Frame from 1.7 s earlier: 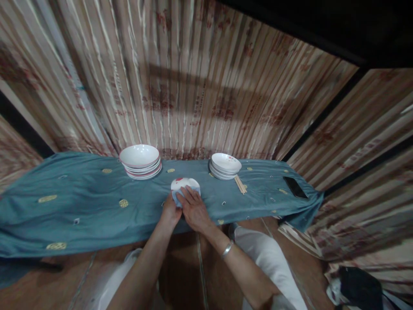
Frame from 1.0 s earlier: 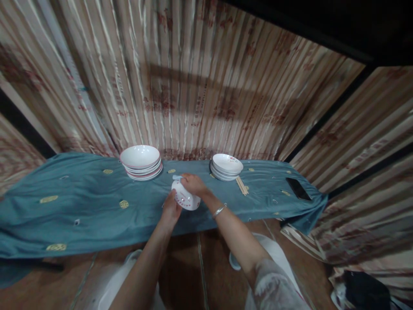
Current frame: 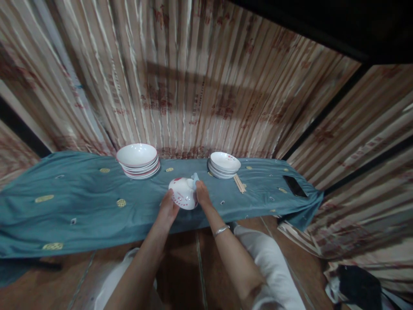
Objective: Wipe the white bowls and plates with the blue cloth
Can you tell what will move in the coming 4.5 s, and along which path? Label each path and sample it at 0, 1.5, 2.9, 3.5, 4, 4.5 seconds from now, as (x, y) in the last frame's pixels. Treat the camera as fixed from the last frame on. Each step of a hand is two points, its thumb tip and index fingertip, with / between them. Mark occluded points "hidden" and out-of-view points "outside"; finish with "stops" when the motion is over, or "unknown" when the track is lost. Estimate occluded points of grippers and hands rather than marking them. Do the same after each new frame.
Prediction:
light blue cloth: (194, 181) (194, 191) (196, 191) (193, 198) (180, 189) (189, 183)
left hand: (173, 189)/(176, 183) (176, 189)/(179, 185) (178, 187)/(180, 186) (178, 186)/(180, 186) (184, 189)/(182, 186) unknown
right hand: (198, 181)/(192, 181) (195, 202)/(195, 189) (198, 186)/(196, 186) (193, 204)/(196, 194) (181, 196)/(179, 183) (183, 173)/(181, 179)

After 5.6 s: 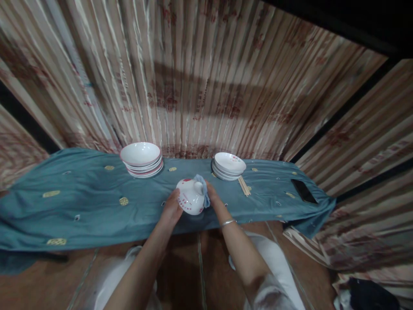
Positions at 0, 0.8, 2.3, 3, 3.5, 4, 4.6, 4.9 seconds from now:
light blue cloth: (203, 188) (198, 200) (179, 189) (185, 201) (182, 184) (202, 187) (206, 198) (198, 206)
right hand: (203, 179)/(195, 182) (202, 198)/(205, 188) (179, 195)/(179, 186) (190, 209)/(186, 195) (184, 185)/(184, 182) (199, 175)/(196, 183) (212, 188)/(203, 189) (208, 197)/(207, 191)

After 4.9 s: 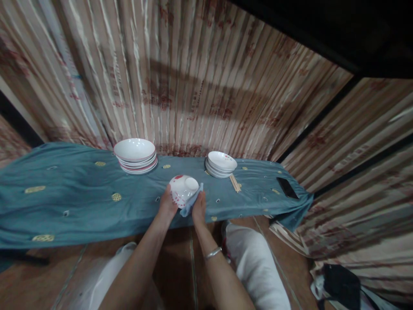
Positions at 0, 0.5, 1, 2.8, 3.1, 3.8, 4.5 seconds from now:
light blue cloth: (192, 201) (183, 209) (200, 210) (235, 193) (229, 184) (227, 181) (239, 193)
white bowl with red flower pattern: (184, 191) (179, 189) (187, 183) (219, 193) (218, 193) (219, 193) (223, 191)
left hand: (170, 185)/(176, 180) (165, 183)/(173, 179) (187, 179)/(186, 178) (219, 207)/(203, 180) (220, 208)/(200, 181) (220, 209)/(202, 182) (225, 206)/(209, 181)
right hand: (201, 193)/(200, 187) (182, 215)/(190, 203) (202, 198)/(202, 188) (230, 179)/(230, 183) (224, 177)/(224, 181) (224, 174)/(223, 178) (231, 179)/(233, 188)

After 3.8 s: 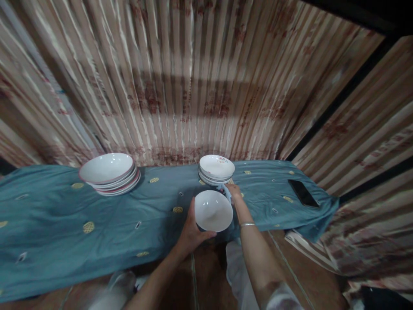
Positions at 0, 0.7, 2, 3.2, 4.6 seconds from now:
light blue cloth: (226, 191) (240, 208) (234, 198) (128, 195) (179, 229)
white bowl with red flower pattern: (213, 212) (219, 209) (223, 209) stops
white bowl with pink rim: (106, 168) (106, 168) (106, 168) (106, 172) (165, 214)
left hand: (215, 233)/(192, 198) (222, 228)/(201, 196) unknown
right hand: (221, 183)/(221, 188) (230, 191)/(233, 201) (232, 181)/(229, 184) (115, 184)/(124, 184) (172, 208)/(173, 203)

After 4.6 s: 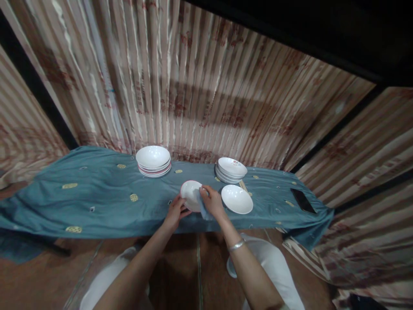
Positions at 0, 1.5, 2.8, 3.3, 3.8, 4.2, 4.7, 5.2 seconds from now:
light blue cloth: (205, 208) (191, 193) (189, 194) (199, 198) (195, 206) (187, 194) (197, 192) (203, 199)
right hand: (201, 190)/(199, 188) (194, 185)/(192, 184) (192, 188)/(188, 187) (201, 199)/(199, 199) (197, 207)/(188, 206) (189, 194)/(184, 187) (200, 184)/(199, 181) (209, 200)/(207, 202)

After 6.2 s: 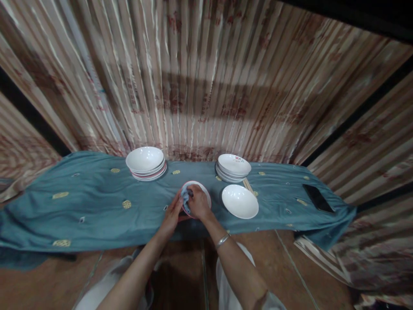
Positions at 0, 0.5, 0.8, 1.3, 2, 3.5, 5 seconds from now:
light blue cloth: (186, 200) (197, 202) (195, 202) (185, 208) (194, 194) (183, 202) (182, 212)
right hand: (190, 195)/(185, 190) (201, 195)/(197, 195) (197, 205)/(195, 209) (181, 200)/(178, 196) (198, 186)/(197, 180) (186, 199)/(181, 188) (181, 206)/(178, 195)

